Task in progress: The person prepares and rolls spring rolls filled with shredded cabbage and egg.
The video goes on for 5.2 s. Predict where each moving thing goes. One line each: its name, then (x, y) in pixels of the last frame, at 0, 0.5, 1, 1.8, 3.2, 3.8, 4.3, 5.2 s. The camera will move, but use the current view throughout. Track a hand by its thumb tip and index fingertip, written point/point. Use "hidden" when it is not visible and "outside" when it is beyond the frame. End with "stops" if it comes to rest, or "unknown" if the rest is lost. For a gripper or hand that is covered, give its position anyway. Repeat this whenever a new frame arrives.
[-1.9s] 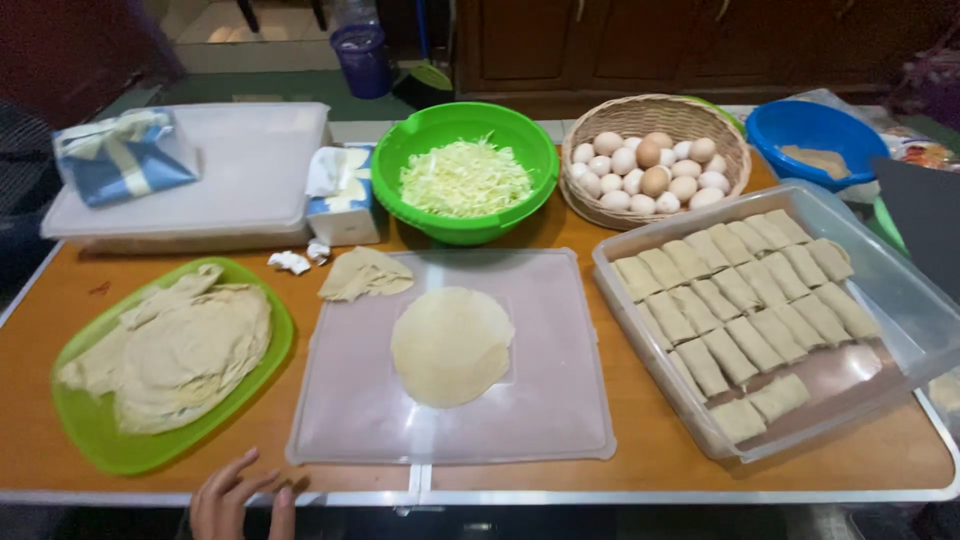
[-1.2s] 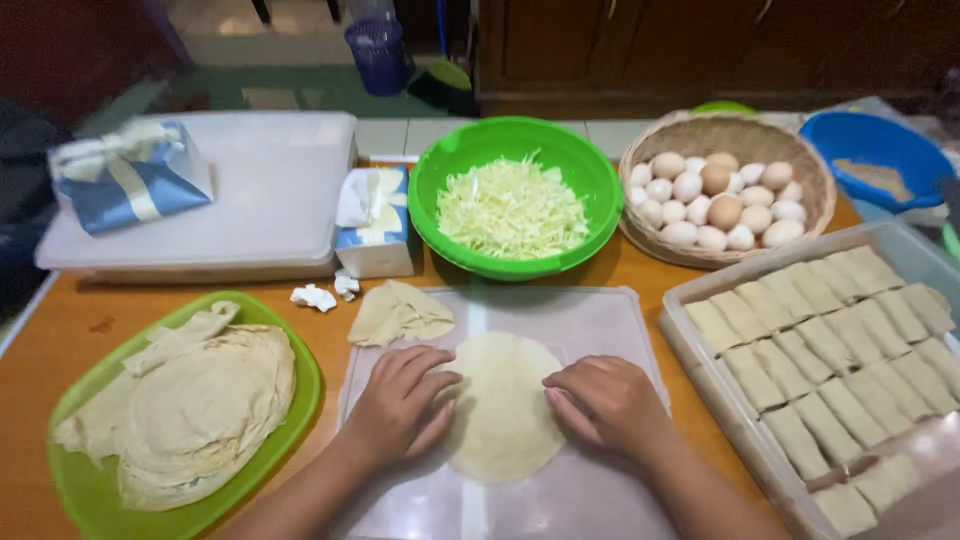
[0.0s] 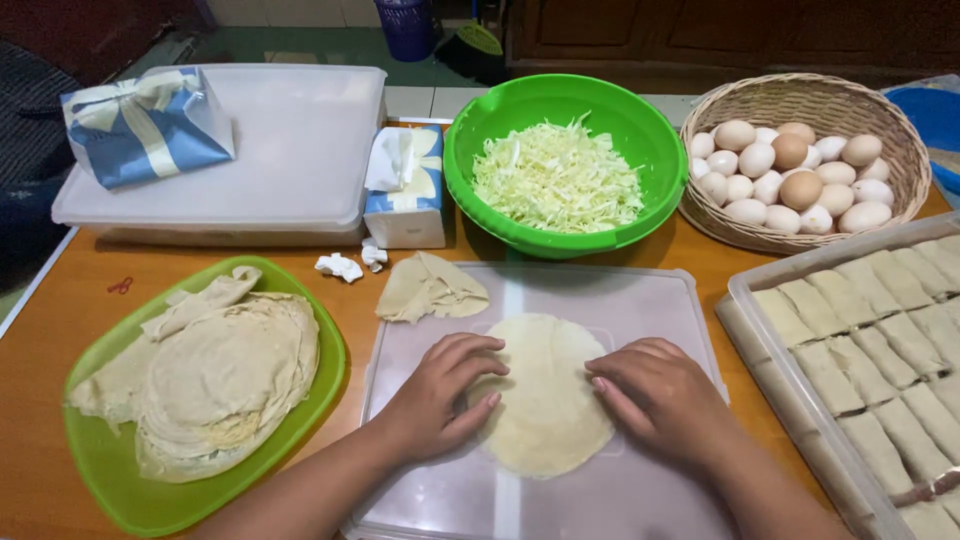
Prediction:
left hand: (494, 401)/(499, 373) (494, 393)/(499, 367) (494, 400)/(497, 372) (493, 394)/(498, 368) (484, 385)/(488, 354) (485, 389)/(490, 356) (491, 389)/(492, 350) (479, 366)/(486, 328)
right hand: (600, 386)/(594, 370) (601, 382)/(597, 364) (600, 378)/(596, 360) (603, 379)/(599, 363) (587, 361)/(588, 346) (590, 370)/(586, 350) (587, 379)/(579, 352) (602, 365)/(590, 335)

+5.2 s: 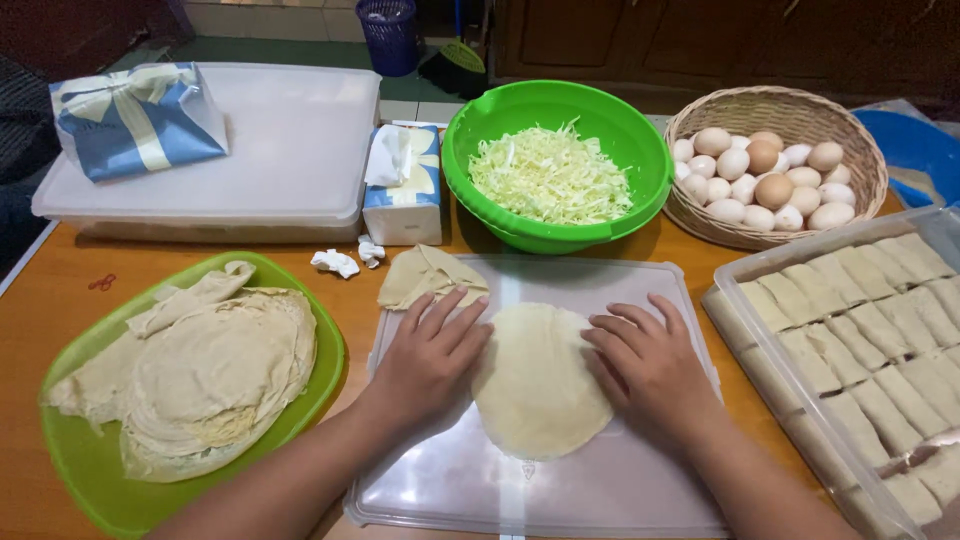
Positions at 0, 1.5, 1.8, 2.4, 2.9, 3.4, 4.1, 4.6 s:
pinch of shredded cabbage: hidden hidden hidden hidden (533, 134) (562, 225) (533, 405) (544, 406)
left hand: (482, 362)/(488, 324) (466, 345)/(482, 303) (473, 352)/(494, 301) (468, 349)/(487, 299) (469, 351)/(489, 302) (472, 354)/(494, 307) (507, 408)/(522, 379) (521, 420)/(525, 405)
right hand: (601, 359)/(589, 330) (619, 318)/(618, 295) (584, 163)/(571, 149) (533, 176)/(524, 166) (535, 134)/(540, 130) (567, 198)/(562, 198) (554, 409)/(545, 394) (562, 409)/(552, 382)

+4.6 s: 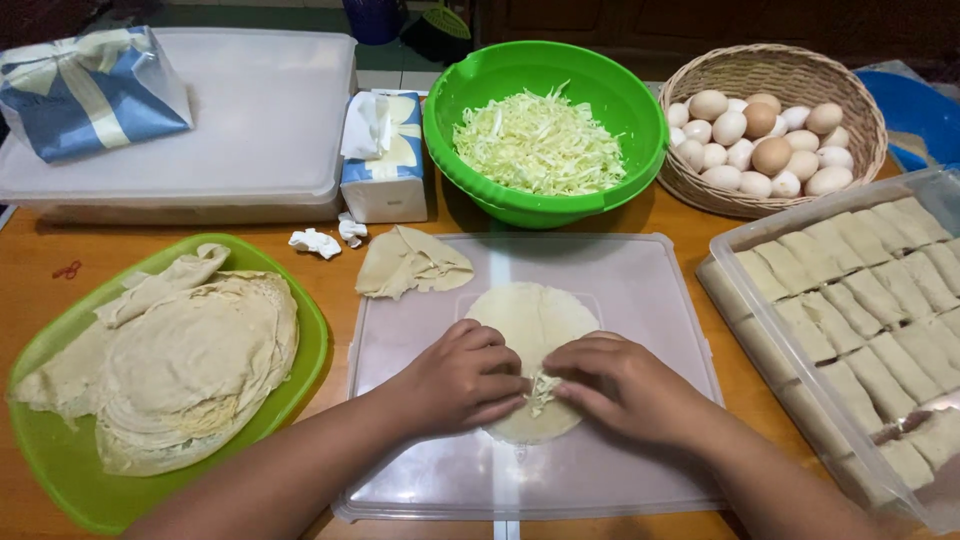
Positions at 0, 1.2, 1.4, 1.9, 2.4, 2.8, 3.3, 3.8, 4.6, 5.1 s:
left hand: (518, 405)/(521, 390) (498, 390)/(522, 362) (478, 357)/(489, 327) (478, 327)/(477, 303) (473, 320)/(476, 298) (473, 325)/(476, 304) (514, 405)/(519, 370) (488, 347)/(479, 296) (525, 421)/(516, 391) (490, 390)/(495, 373)
right hand: (561, 393)/(549, 366) (559, 411)/(545, 376) (571, 391)/(557, 358) (588, 330)/(597, 311) (592, 323)/(592, 310) (601, 328)/(593, 308) (622, 272)/(621, 253) (588, 324)/(583, 304) (596, 318)/(583, 292) (554, 411)/(532, 399)

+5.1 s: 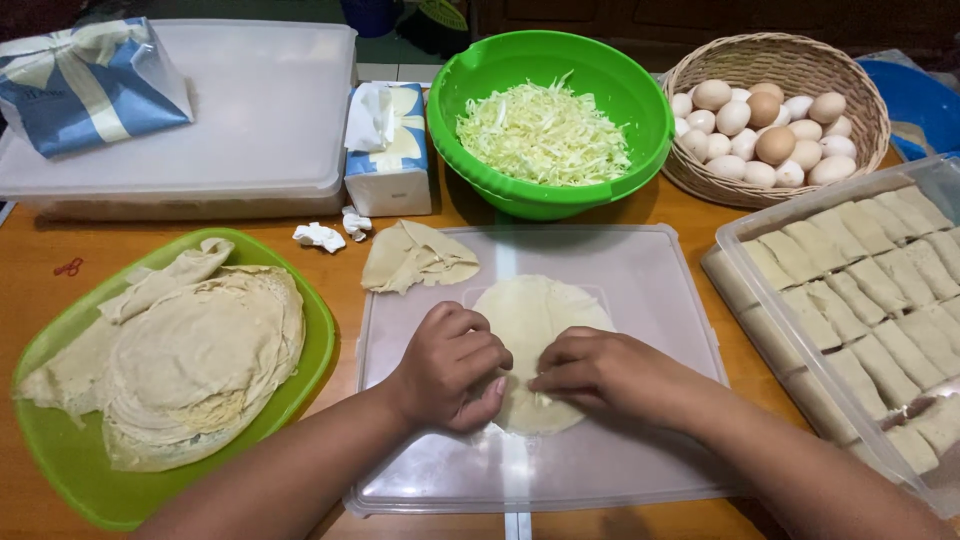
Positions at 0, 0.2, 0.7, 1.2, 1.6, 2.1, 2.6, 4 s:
round spring roll wrapper: (538, 348) (538, 348) (538, 348) (538, 348) (542, 353) (537, 347) (534, 344) (534, 322)
pinch of shredded cabbage: (545, 391) (548, 383) (552, 378) (562, 376) stops
left hand: (496, 385)/(501, 367) (493, 384)/(501, 366) (513, 410)/(528, 390) (480, 323)/(479, 293) (490, 318)/(491, 295) (490, 313)/(493, 280) (486, 299)/(500, 285) (488, 280)/(514, 271)
right hand: (559, 405)/(537, 393) (572, 386)/(543, 378) (579, 373)/(562, 358) (619, 315)/(620, 305) (571, 300)/(582, 296) (566, 290)/(565, 269) (589, 313)/(572, 286) (593, 315)/(575, 287)

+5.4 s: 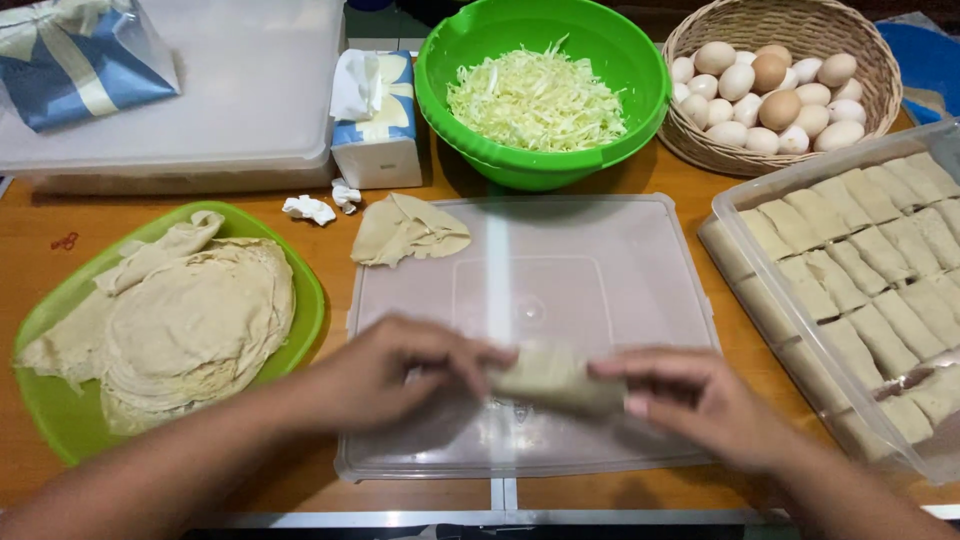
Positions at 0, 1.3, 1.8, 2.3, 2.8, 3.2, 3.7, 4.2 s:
round spring roll wrapper: (552, 381) (531, 313) (575, 308) (533, 333) (533, 331) (534, 327) (524, 343) (524, 343)
pinch of shredded cabbage: (537, 431) (537, 431) (537, 431) (537, 431) (537, 431) (537, 431) (517, 440) (500, 431)
left hand: (451, 375)/(478, 382) (489, 261)/(512, 258) (460, 330)/(492, 350) (470, 291)/(495, 290) (512, 264)/(512, 248) (501, 260)/(516, 247) (476, 401)/(484, 391) (462, 436)/(485, 411)
right hand: (635, 402)/(605, 366) (589, 288)/(574, 260) (665, 330)/(644, 292) (601, 301)/(582, 275) (577, 286)/(567, 268) (574, 281)/(560, 259) (560, 470)/(544, 431) (530, 472)/(514, 445)

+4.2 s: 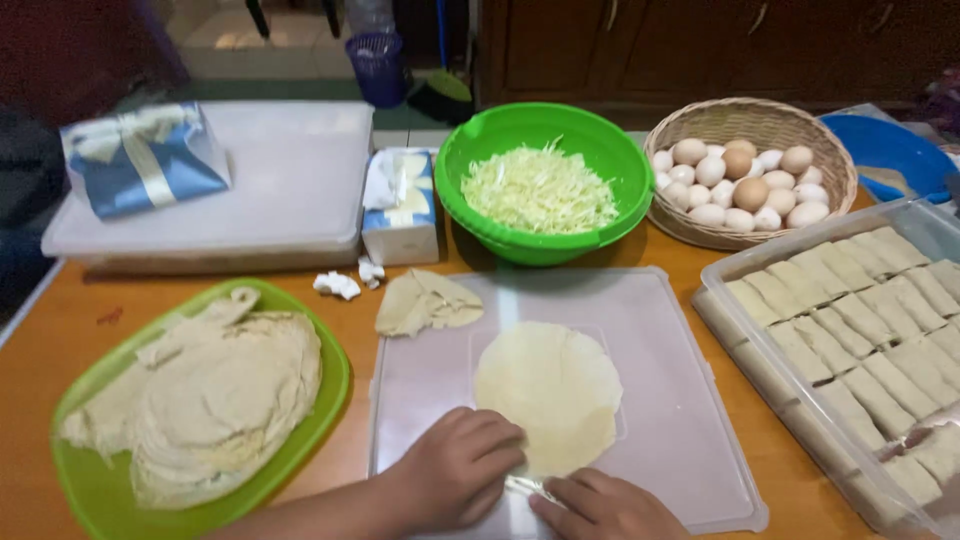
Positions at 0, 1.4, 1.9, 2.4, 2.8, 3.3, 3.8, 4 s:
pinch of shredded cabbage: (526, 486) (543, 424) (540, 425) (549, 425) stops
left hand: (495, 485)/(517, 459) (492, 476)/(512, 451) (498, 463)/(509, 437) (507, 485)/(537, 444) (507, 472)/(525, 402) (512, 473)/(524, 407) (507, 468)/(514, 402) (511, 467)/(516, 401)
right hand: (558, 529)/(542, 500) (564, 432)/(544, 418) (565, 437)/(553, 425) (571, 430)/(561, 414) (565, 435)/(555, 418) (592, 243)/(577, 222) (535, 176)/(531, 167) (531, 175)/(531, 168)

